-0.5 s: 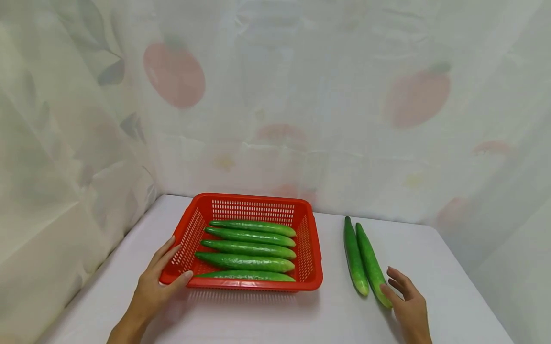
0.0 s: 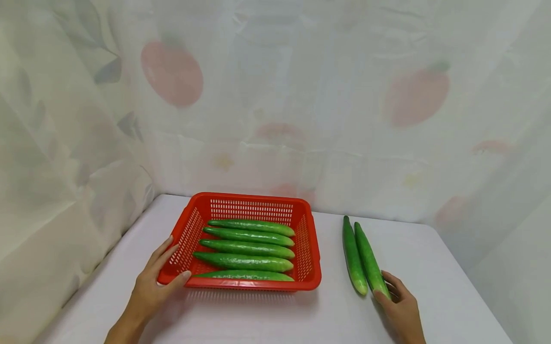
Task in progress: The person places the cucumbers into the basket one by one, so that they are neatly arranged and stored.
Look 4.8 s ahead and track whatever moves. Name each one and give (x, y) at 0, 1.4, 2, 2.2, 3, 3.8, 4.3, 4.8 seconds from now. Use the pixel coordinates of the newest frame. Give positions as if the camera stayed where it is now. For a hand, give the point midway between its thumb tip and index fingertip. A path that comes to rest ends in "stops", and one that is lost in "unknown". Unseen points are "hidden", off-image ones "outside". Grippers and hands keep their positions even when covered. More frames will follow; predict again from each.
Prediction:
long green cucumber: (369, 263) (382, 258) (389, 249) (391, 246) (380, 226) (340, 207) (307, 206) (277, 216)
right hand: (372, 281) (395, 281) (407, 274) (411, 270) (408, 252) (373, 227) (340, 222) (308, 227)

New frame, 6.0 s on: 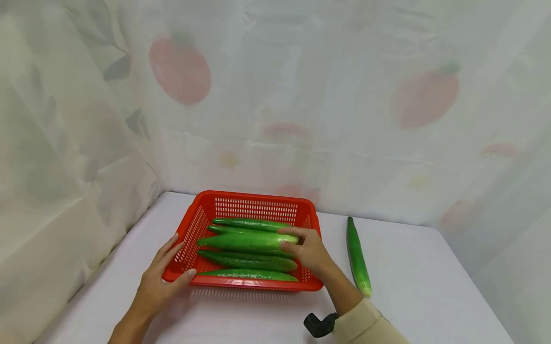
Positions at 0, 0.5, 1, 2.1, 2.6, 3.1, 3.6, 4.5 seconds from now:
right hand: (272, 239) (271, 243) (273, 241) (311, 231) (340, 232) (369, 242) (374, 250) (366, 266)

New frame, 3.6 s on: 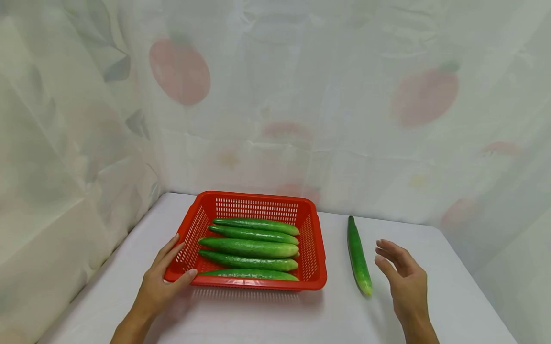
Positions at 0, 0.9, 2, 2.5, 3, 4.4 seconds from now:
long green cucumber: (357, 256) (357, 256) (357, 256) (360, 255) (364, 252) (365, 224)
right hand: (375, 250) (367, 266) (356, 276) (362, 276) (376, 274) (393, 249)

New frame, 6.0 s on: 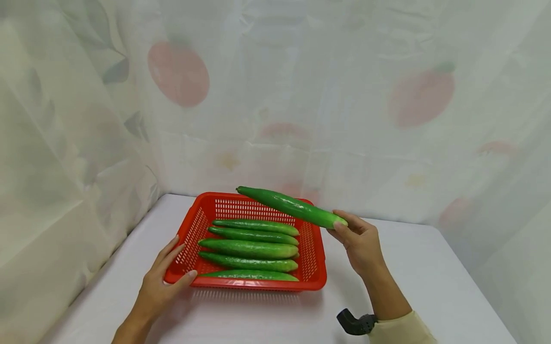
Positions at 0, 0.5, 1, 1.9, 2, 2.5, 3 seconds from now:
long green cucumber: (291, 206) (270, 213) (258, 223) (253, 232) (253, 232) (251, 233) (250, 235)
right hand: (328, 218) (305, 219) (288, 223) (277, 226) (277, 226) stops

